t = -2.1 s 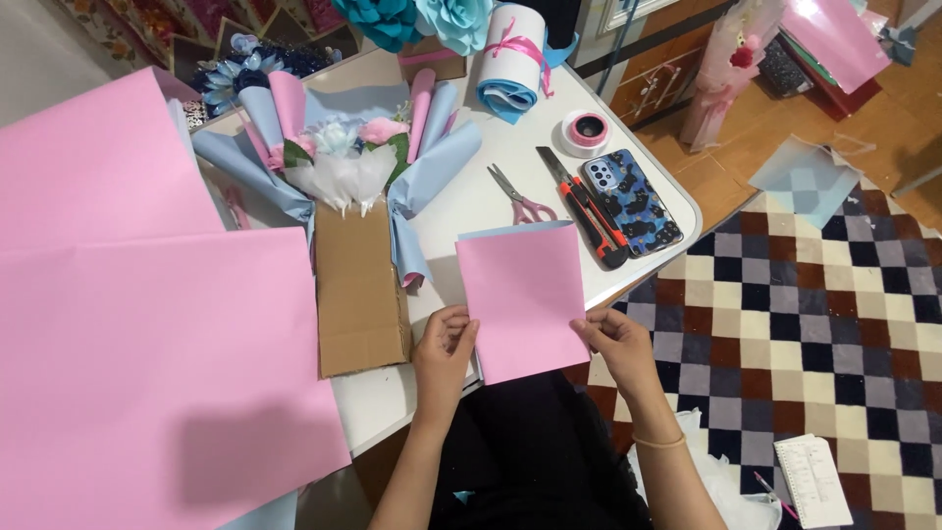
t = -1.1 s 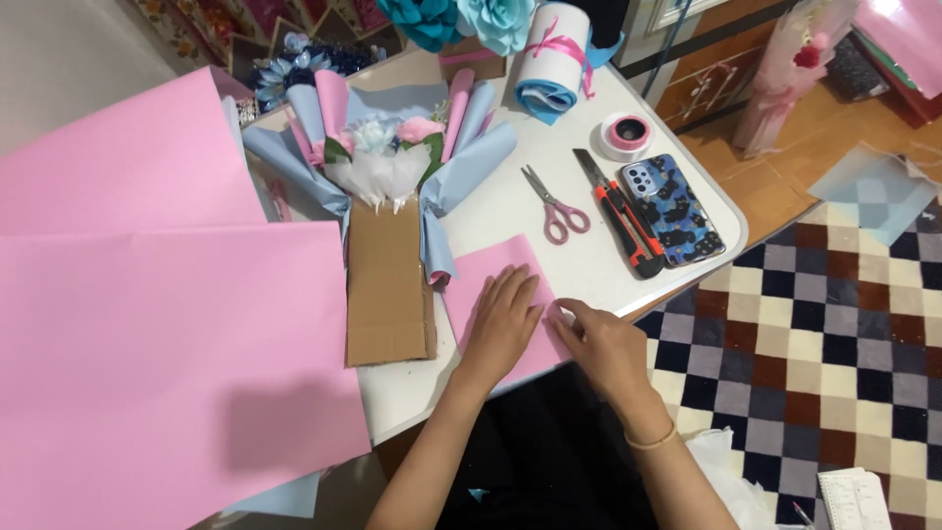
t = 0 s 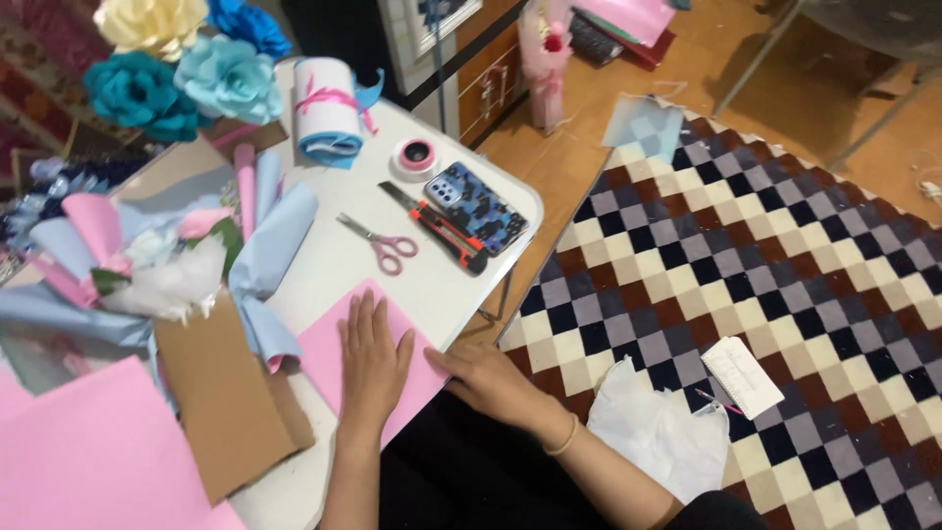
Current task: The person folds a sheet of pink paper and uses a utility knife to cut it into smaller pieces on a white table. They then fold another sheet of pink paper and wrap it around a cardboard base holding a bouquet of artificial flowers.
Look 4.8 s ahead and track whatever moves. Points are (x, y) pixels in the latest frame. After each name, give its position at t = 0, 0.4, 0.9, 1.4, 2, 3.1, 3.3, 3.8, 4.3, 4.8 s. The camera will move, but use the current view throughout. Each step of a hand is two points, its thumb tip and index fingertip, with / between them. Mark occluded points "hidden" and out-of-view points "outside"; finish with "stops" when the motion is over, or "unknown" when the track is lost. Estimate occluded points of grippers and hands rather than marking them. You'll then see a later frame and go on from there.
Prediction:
black and orange utility knife: (440, 231) (440, 231) (440, 231) (430, 222) (425, 224) (496, 380) (506, 378) (516, 382) (531, 414) (475, 394)
left hand: (411, 336)/(379, 300) (412, 341)/(387, 304) (406, 343)/(383, 308) (438, 359)/(384, 306) (433, 356)/(389, 307) (425, 332)/(389, 301) (431, 330)/(392, 299) (411, 327)/(380, 296) (417, 330)/(383, 300) (432, 330)/(388, 300)
right hand: (447, 394)/(425, 353) (435, 391)/(418, 350) (440, 291)/(430, 279) (410, 238)/(409, 221) (448, 248)/(430, 221) (493, 418)/(485, 360) (503, 408)/(495, 353) (514, 416)/(501, 359) (534, 446)/(507, 390) (474, 425)/(464, 372)

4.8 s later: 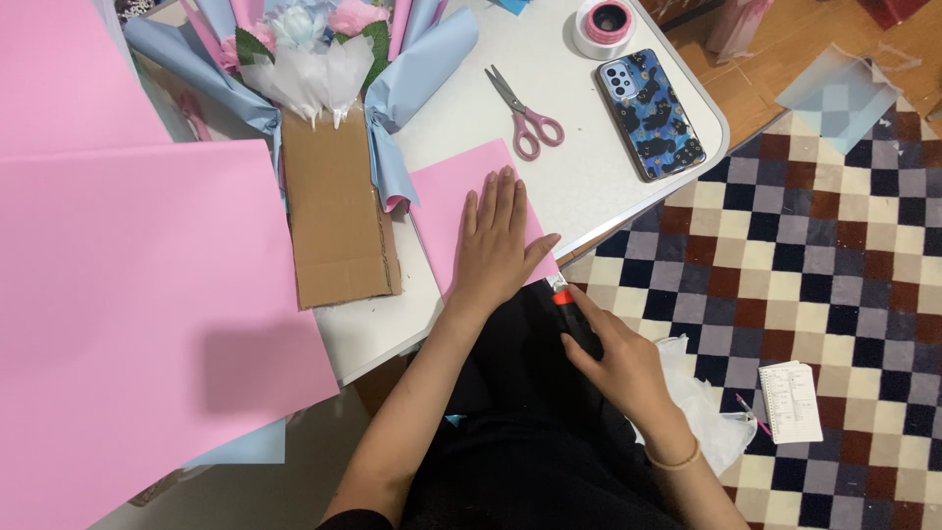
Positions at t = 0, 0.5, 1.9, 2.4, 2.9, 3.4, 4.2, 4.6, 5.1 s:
small pink and blue paper: (483, 221) (482, 217) (485, 219) (484, 222) (486, 242) (477, 258) stops
black and orange utility knife: (571, 315) (563, 306) (576, 300) (575, 293) (579, 304) (567, 294) (561, 298) (555, 298) (554, 289)
left hand: (560, 234)/(520, 184) (561, 237)/(522, 183) (569, 244)/(523, 183) (578, 263)/(524, 188) (580, 294)/(531, 207) (567, 319)/(529, 225) (513, 251)/(515, 216) (523, 250)/(524, 205) (539, 256)/(523, 204)
right hand: (563, 343)/(573, 289) (551, 323)/(563, 276) (572, 325)/(577, 278) (566, 321)/(571, 271) (565, 330)/(575, 284) (560, 320)/(567, 275) (557, 326)/(563, 280) (553, 323)/(558, 278) (550, 311)/(557, 268)

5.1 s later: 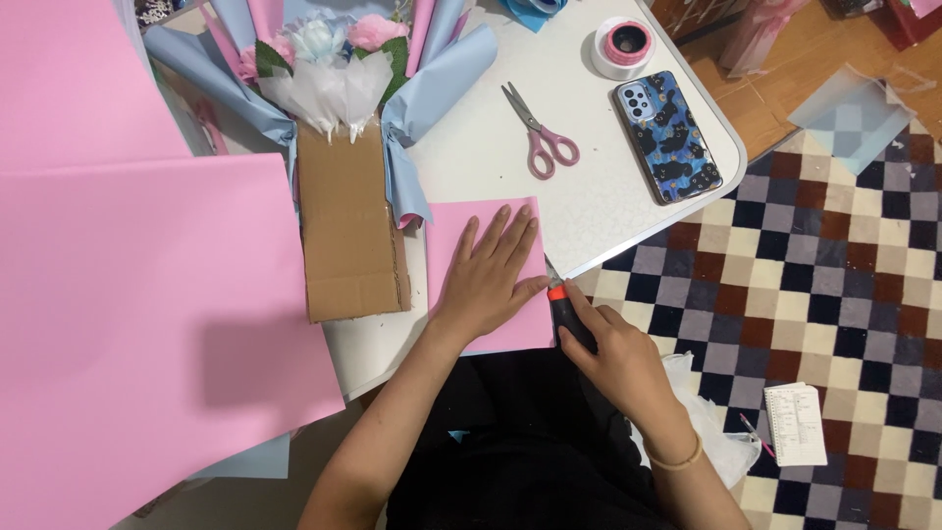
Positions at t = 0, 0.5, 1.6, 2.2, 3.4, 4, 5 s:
small pink and blue paper: (489, 275) (488, 276) (485, 278) (491, 295) (491, 293) (489, 291) (475, 236)
black and orange utility knife: (565, 311) (565, 313) (609, 330) (570, 304) (566, 300) (571, 297) (623, 158)
left hand: (551, 277)/(536, 223) (556, 284)/(537, 223) (540, 278)/(532, 219) (561, 317)/(543, 248) (541, 277)/(539, 234) (548, 281)/(539, 233) (534, 239)/(521, 189)
right hand: (561, 334)/(569, 289) (563, 338)/(570, 293) (605, 359)/(607, 301) (558, 329)/(572, 284) (559, 327)/(571, 282) (563, 324)/(576, 281) (625, 170)/(632, 169)

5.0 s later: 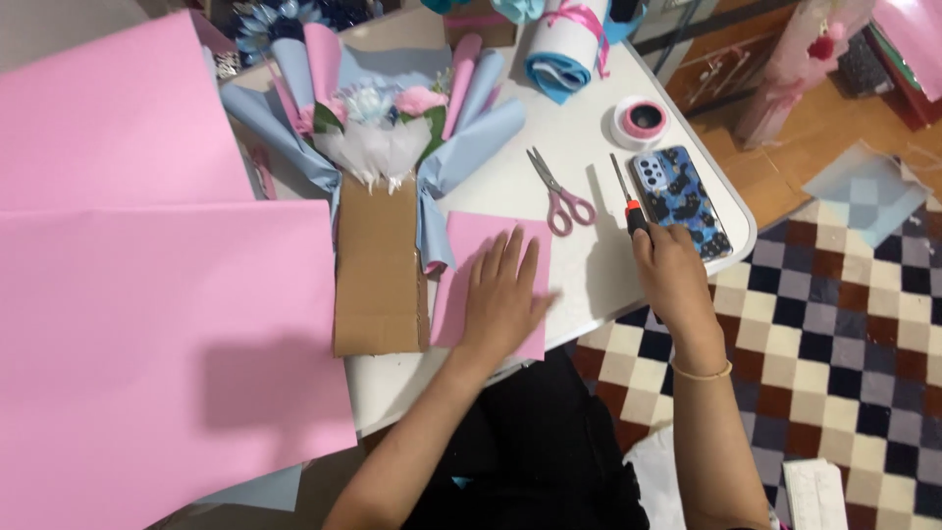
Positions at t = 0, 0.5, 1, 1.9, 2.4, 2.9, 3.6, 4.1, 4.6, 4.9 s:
small pink and blue paper: (495, 284) (493, 283) (532, 265) (514, 331) (510, 333) (558, 247) (498, 318) (515, 328) stops
small pink and blue paper: hidden (533, 321) (456, 302) stops
black and orange utility knife: (637, 222) (624, 223) (621, 240) stops
left hand: (550, 290)/(540, 243) (529, 299)/(527, 265) (486, 306)/(479, 263) (538, 395)/(487, 340) (455, 341)/(450, 314) (387, 258)/(337, 236) (526, 408)/(507, 320) (506, 391)/(512, 327) (504, 359)/(501, 370) (502, 361)/(502, 362)
right hand: (640, 232)/(646, 231) (640, 217)/(649, 223) (606, 258)/(616, 245) (528, 352)/(523, 355) (525, 373)/(529, 354) (559, 275)/(542, 272) (521, 380)/(520, 350) (527, 372)/(518, 366) (518, 369)/(524, 362) (514, 378)/(534, 353)

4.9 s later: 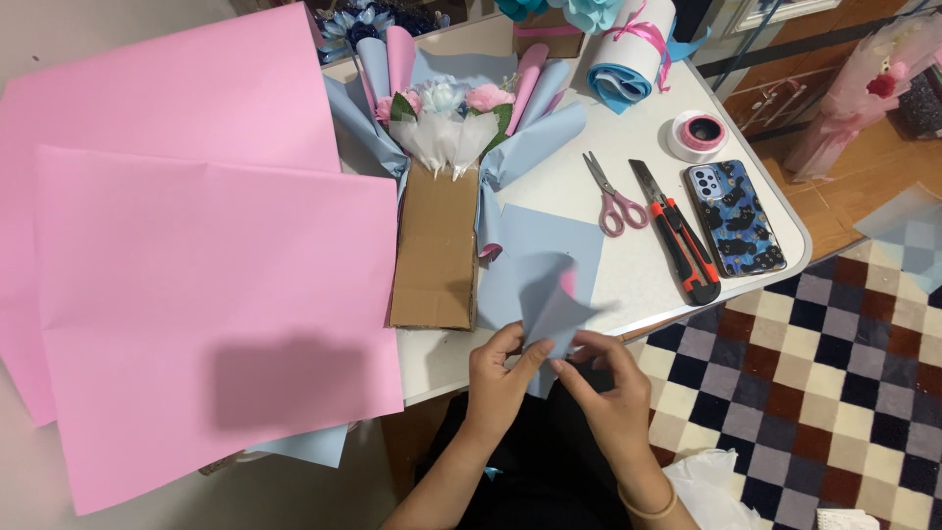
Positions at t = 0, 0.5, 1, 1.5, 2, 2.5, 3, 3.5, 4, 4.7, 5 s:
small pink and blue paper: (559, 317) (566, 311) (552, 329) (638, 190) (544, 286) (568, 261) (557, 264) (611, 220) stops
small pink and blue paper: (536, 262) (536, 262) (536, 262) (536, 262) (504, 277) (509, 264) (512, 281) (605, 226) (605, 226) hidden hidden
flower bouquet on cardboard base: (443, 169) (443, 169) (443, 169) (443, 169) (443, 169) (443, 169) (443, 169) (443, 169) (461, 174) (567, 323) (560, 361)
left hand: (550, 341)/(547, 345) (554, 347)/(549, 311) (552, 346)/(545, 323) (437, 292)/(412, 264) (570, 388)/(548, 322) (570, 371)/(557, 306) (568, 395)/(575, 332) (432, 283)/(401, 240) (452, 301)/(422, 245) (516, 375)/(483, 286) (542, 377)/(509, 312)
right hand: (558, 362)/(579, 339) (584, 356)/(588, 325) (580, 364)/(588, 327) (648, 225)/(672, 202) (594, 300)/(577, 298) (606, 296)/(623, 276) (578, 283)/(618, 237) (615, 203)/(647, 174) (465, 194)/(496, 203) (575, 385)/(605, 316) (562, 396)/(586, 324)

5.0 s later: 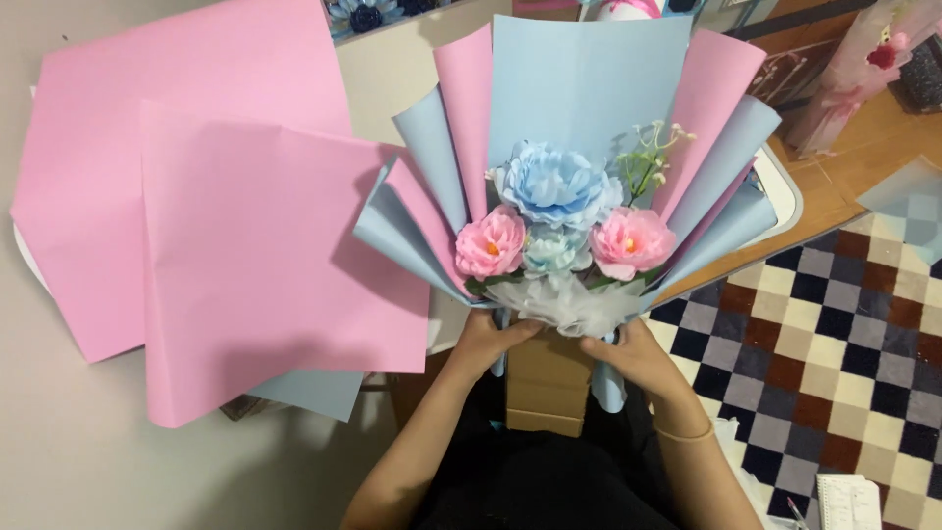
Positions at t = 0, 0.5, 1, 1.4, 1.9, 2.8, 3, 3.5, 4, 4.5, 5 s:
flower bouquet on cardboard base: (562, 309) (562, 292) (576, 204) (511, 198) (542, 189) hidden hidden (430, 103) stops
large folded pink and blue sheet: (284, 258) (284, 258) (271, 262) (214, 204) (31, 251) (389, 157) (431, 158) (567, 218) (605, 248) (599, 253) (582, 256)
left hand: (546, 325)/(514, 269) (552, 310)/(519, 261) (215, 335)/(145, 334) (160, 323)/(130, 318) outside (252, 246)/(242, 217) (289, 236)/(287, 212) (439, 238)/(439, 217) (483, 271)/(471, 241) (475, 284)/(475, 252) (467, 310)/(479, 264)
right hand: (565, 343)/(588, 279) (566, 329)/(584, 295) (608, 224)/(644, 183) (537, 200)/(557, 192) (568, 196)/(573, 202) (521, 83)/(529, 97) (541, 64)/(540, 85) (670, 228)/(663, 206) (691, 279)/(709, 244) (696, 276)/(719, 238) (685, 321)/(670, 281)

